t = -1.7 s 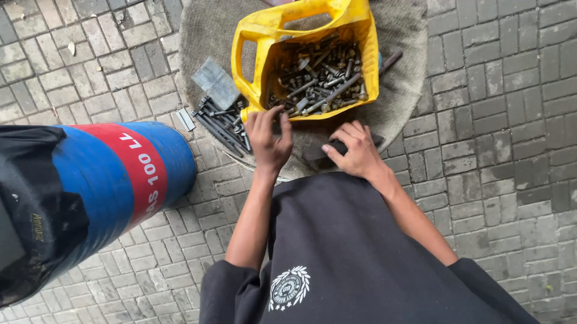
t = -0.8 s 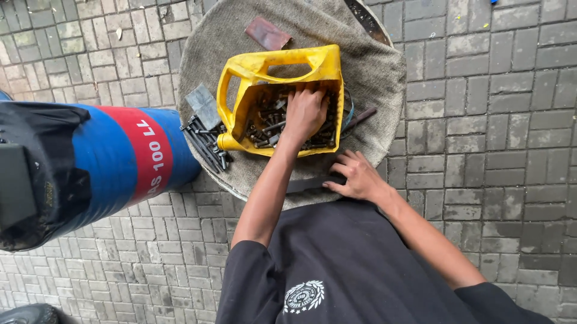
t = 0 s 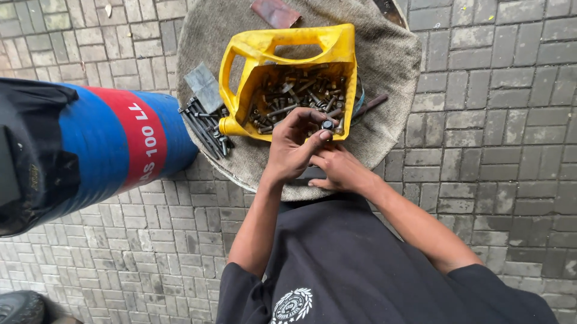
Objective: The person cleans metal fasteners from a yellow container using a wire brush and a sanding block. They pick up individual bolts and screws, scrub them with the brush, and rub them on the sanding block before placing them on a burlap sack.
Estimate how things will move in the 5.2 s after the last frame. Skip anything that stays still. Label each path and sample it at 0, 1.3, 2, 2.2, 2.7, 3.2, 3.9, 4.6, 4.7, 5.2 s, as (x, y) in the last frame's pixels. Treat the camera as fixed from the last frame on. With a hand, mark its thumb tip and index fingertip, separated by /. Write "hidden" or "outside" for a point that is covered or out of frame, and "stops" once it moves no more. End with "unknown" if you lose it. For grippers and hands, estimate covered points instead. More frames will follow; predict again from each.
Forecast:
wire brush: (316, 172) (286, 171) (292, 159) (292, 159) (292, 159) (292, 159) (292, 159) (292, 159) (292, 159) (289, 168)
short bolt with shiny head: (327, 125) (235, 126) hidden hidden hidden hidden hidden hidden hidden hidden
short dark bolt: hidden hidden hidden hidden (296, 123) (279, 121) (249, 139) (225, 157) (222, 158) (205, 170)
left hand: (331, 133)/(326, 118) (243, 126)/(243, 115) (182, 124)/(186, 116) (182, 126)/(186, 117) (178, 126)/(182, 117) (174, 127)/(179, 119) (238, 144)/(244, 138) (225, 159)/(227, 147) (216, 161)/(221, 151) (201, 174)/(204, 162)
right hand: (310, 184)/(309, 163) (278, 179)/(288, 163) (283, 152)/(284, 149) (287, 133)/(289, 130) (288, 125)/(296, 121) (274, 124)/(277, 115) (249, 148)/(261, 137) (303, 157)/(302, 151) (308, 161)/(306, 153) (297, 192)/(302, 180)

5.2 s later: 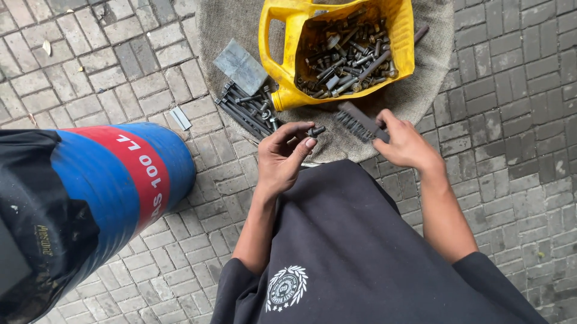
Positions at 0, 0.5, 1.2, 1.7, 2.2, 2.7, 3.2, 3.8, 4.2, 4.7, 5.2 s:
wire brush: (362, 123) (360, 159) (362, 156) (349, 160) (370, 169) (370, 141) (361, 153) (368, 133) (382, 165) (373, 126) (368, 142)
short dark bolt: (316, 131) (320, 149) (323, 156) (322, 162) (332, 176) (328, 169) (334, 170) (345, 167) (344, 158) (345, 164) (339, 158)
left hand: (313, 138)/(310, 124) (327, 158)/(318, 152) (324, 163)/(318, 150) (334, 171)/(325, 167) (334, 176)/(323, 174) (330, 172)/(316, 169) (341, 171)/(334, 167) (351, 173)/(339, 164) (349, 159)/(342, 152) (350, 164)/(345, 160) (348, 158)/(343, 150)
right hand: (378, 146)/(378, 132) (382, 101)/(355, 132) (381, 86)/(359, 128) (356, 99)/(352, 135) (398, 114)/(385, 142) (388, 96)/(380, 121) (381, 119)/(368, 131) (403, 83)/(383, 112) (408, 105)/(386, 137) (380, 77)/(386, 104) (393, 103)/(379, 119)

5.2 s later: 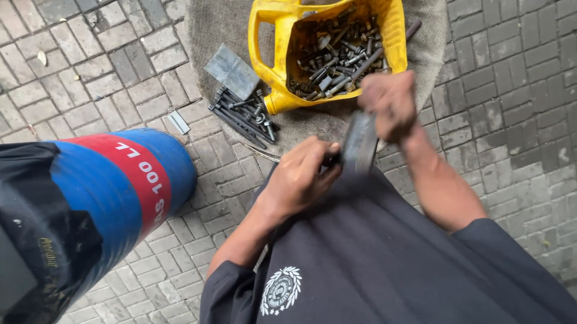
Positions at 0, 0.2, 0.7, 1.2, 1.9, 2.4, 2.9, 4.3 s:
wire brush: (362, 140) (365, 171) (373, 161) (389, 187) (366, 146) (344, 152) (365, 159) (352, 153)
short dark bolt: (332, 158) (339, 157) (318, 149) (312, 151) (322, 157) (319, 172) (319, 162) (317, 163)
left hand: (342, 158)/(335, 149) (342, 154)/(342, 147) (330, 160)/(317, 134) (320, 157)/(310, 137) (324, 162)/(321, 147) (328, 177)/(325, 161) (322, 167)/(316, 151) (320, 163)/(313, 154)
right hand: (384, 100)/(373, 115) (365, 121)/(374, 142) (373, 102)/(367, 141) (412, 136)/(372, 174) (370, 117)/(365, 134) (338, 128)/(339, 137) (361, 135)/(363, 142) (346, 122)/(370, 129)

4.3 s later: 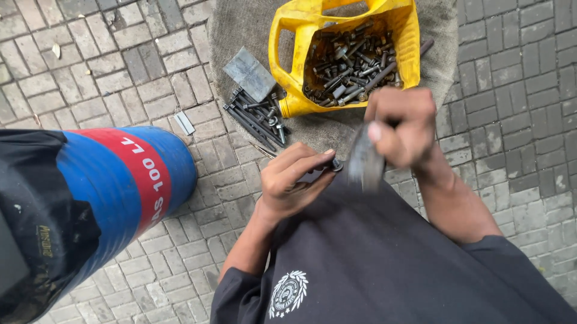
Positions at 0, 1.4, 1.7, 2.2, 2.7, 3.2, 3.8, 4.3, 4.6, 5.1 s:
wire brush: (367, 157) (367, 154) (363, 150) (360, 162) (365, 183) (358, 149) (351, 147) (361, 134) (361, 134) (352, 141)
short dark bolt: (335, 164) (344, 162) (337, 156) (331, 162) (329, 165) (317, 194) (312, 171) (325, 168) (332, 154) (374, 139)
left hand: (337, 164)/(333, 154) (351, 166)/(349, 152) (347, 161)/(345, 145) (342, 163)/(339, 150) (333, 167)/(330, 155) (319, 198)/(316, 181) (324, 182)/(313, 161) (325, 158)/(327, 170) (335, 152)/(341, 155) (242, 69)/(227, 62)
right hand: (365, 126)/(386, 136) (363, 123)/(374, 137) (364, 119)/(379, 134) (353, 130)/(363, 145) (355, 152)/(370, 162) (359, 122)/(368, 136) (339, 125)/(352, 136) (329, 170)/(321, 154) (332, 158)/(330, 149) (373, 145)/(374, 137)

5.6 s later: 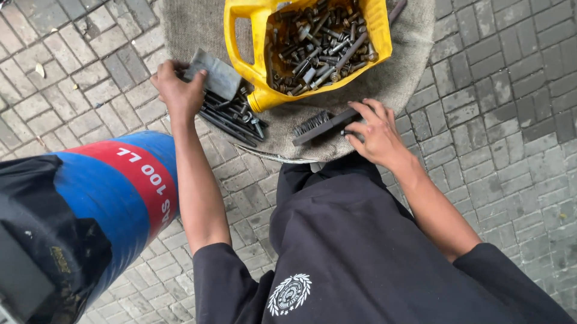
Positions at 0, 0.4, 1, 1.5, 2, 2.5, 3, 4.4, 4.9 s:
wire brush: (326, 126) (358, 122) (392, 17) stops
flat gray sanding block: (215, 75) (246, 137) (323, 122) (321, 124) stops
short dark bolt: (345, 132) (384, 133) (404, 65) (338, 120) (333, 128) (321, 108) (332, 131) hidden hidden
left hand: (204, 73)/(186, 69) (219, 135)/(208, 133) (326, 130)/(309, 113) (330, 134)/(312, 112) (332, 139)/(311, 109) (330, 139)/(311, 107) (332, 143)/(310, 109) stops
right hand: (349, 136)/(350, 133) (387, 133)/(386, 129) (405, 69)/(403, 62) (336, 124)/(331, 117) (334, 132)/(335, 128) (320, 114)/(322, 107) (332, 136)/(336, 130) (327, 126)/(332, 120) (327, 128)/(333, 121)

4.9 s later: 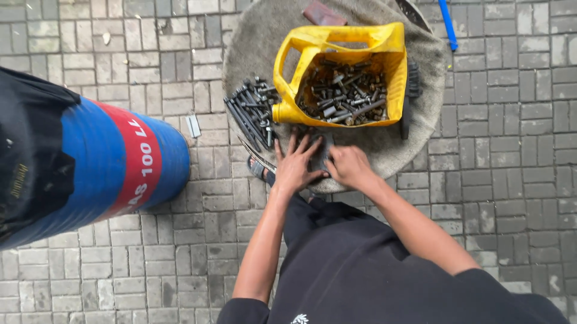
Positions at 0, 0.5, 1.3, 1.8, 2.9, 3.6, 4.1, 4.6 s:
left hand: (327, 176)/(321, 139) (320, 172)/(320, 140) (317, 171)/(319, 137) (317, 171)/(319, 137) (316, 172)/(318, 138) (316, 166)/(317, 138) stops
right hand: (327, 164)/(335, 160) (325, 161)/(333, 158) (324, 157)/(328, 153) (323, 150)/(326, 146) (332, 172)/(335, 167) (379, 164)/(365, 178) (382, 157)/(373, 182) (379, 156)/(369, 184)

